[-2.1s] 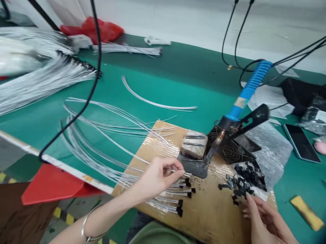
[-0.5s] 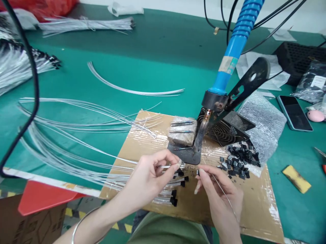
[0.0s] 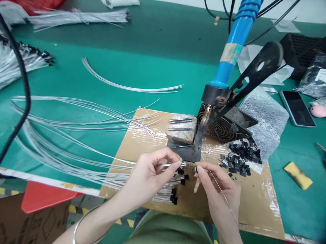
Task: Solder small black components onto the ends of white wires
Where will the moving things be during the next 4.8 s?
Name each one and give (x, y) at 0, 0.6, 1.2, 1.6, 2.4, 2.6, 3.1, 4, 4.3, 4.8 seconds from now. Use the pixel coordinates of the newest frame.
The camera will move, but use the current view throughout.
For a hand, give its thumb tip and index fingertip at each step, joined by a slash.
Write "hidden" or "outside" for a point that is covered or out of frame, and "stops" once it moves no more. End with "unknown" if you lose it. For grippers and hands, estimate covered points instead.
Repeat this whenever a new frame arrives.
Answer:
pair of white wires: (98, 152) (100, 151) (103, 150) (103, 149) (104, 148) (104, 148) (106, 146) (107, 143) stops
small black component: (196, 169) (192, 169) (191, 169) (190, 169) (193, 165) (193, 163) (194, 158) (194, 154) stops
thin silver solder wire: (223, 194) (219, 191) (217, 190) (216, 188) (215, 191) (216, 193) (218, 191) (219, 185) stops
left hand: (181, 163)/(178, 168) (184, 164)/(182, 170) (187, 166)/(186, 173) (189, 167)/(185, 174) (189, 163)/(186, 170) (188, 162)/(186, 169) (187, 158)/(186, 163) (187, 152)/(187, 157) stops
right hand: (198, 166)/(195, 165) (195, 165)/(191, 165) (193, 166)/(190, 167) (193, 167)/(190, 167) (211, 171)/(207, 158) (209, 170)/(204, 183) (204, 168)/(205, 182) (204, 165)/(206, 178) stops

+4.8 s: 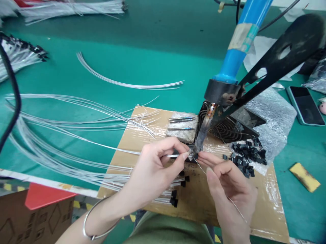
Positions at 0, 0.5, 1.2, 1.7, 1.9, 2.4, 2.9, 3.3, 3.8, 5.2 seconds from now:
thin silver solder wire: (222, 190) (223, 191) (221, 193) (220, 194) (220, 194) (221, 195) (221, 198) stops

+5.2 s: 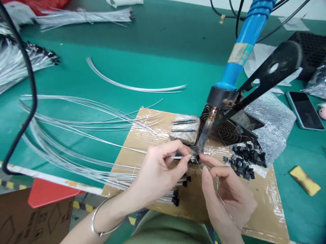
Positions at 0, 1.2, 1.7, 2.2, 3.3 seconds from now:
right hand: (204, 171)/(204, 182) (203, 171)/(202, 181) (202, 169)/(202, 179) (201, 169)/(201, 178) (201, 167)/(201, 175)

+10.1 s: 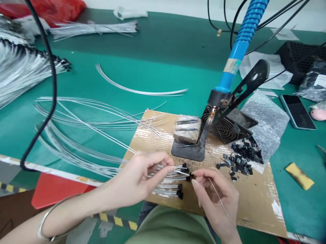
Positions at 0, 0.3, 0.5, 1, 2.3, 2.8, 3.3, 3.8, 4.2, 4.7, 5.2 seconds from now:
thin silver solder wire: (218, 196) (218, 197) (217, 198) (217, 201) (241, 199) (228, 196) (226, 192) (222, 191) stops
pair of white wires: (117, 142) (116, 147) (116, 148) (120, 146) (116, 147) (118, 148) (119, 147) (121, 144) (122, 140) stops
small black component: hidden hidden hidden hidden (223, 168) (203, 174) (202, 170) (197, 168) (198, 167) stops
left hand: (173, 165)/(170, 174) (181, 174)/(168, 178) (180, 175)/(170, 180) (177, 171)/(179, 180) (188, 165)/(187, 173) (188, 164)/(188, 172) (189, 162)/(187, 166) (190, 161)/(183, 168) (191, 163)/(187, 169) (192, 161)/(189, 168) (194, 162)/(192, 168)
right hand: (194, 179)/(192, 176) (189, 186)/(185, 183) (194, 189)/(181, 182) (189, 177)/(188, 183) (224, 166)/(222, 167) (204, 167)/(201, 171) (203, 164)/(200, 170) (199, 164)/(195, 168) (199, 163)/(196, 167) (201, 162)/(197, 165) (199, 161)/(196, 164)

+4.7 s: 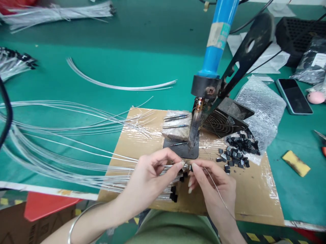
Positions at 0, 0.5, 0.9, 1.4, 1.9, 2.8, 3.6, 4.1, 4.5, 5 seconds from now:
thin silver solder wire: (219, 192) (217, 191) (217, 192) (216, 192) (220, 188) (215, 183) stops
pair of white wires: (94, 150) (94, 149) (94, 149) (94, 148) (95, 147) (96, 145) (96, 143) stops
small black component: (191, 167) (188, 166) (188, 167) (188, 166) (190, 161) (190, 153) stops
left hand: (183, 163)/(182, 169) (186, 163)/(184, 170) (185, 164)/(183, 172) (185, 163)/(183, 171) (184, 157)/(183, 164) (183, 153)/(184, 158) (184, 149)/(184, 154) stops
right hand: (193, 163)/(189, 165) (191, 162)/(188, 165) (191, 162)/(189, 165) (193, 162)/(189, 163) (213, 166)/(208, 170) (204, 160)/(205, 175) (204, 159)/(206, 174) (204, 159)/(206, 174) (203, 159)/(205, 173) (202, 161)/(205, 174)

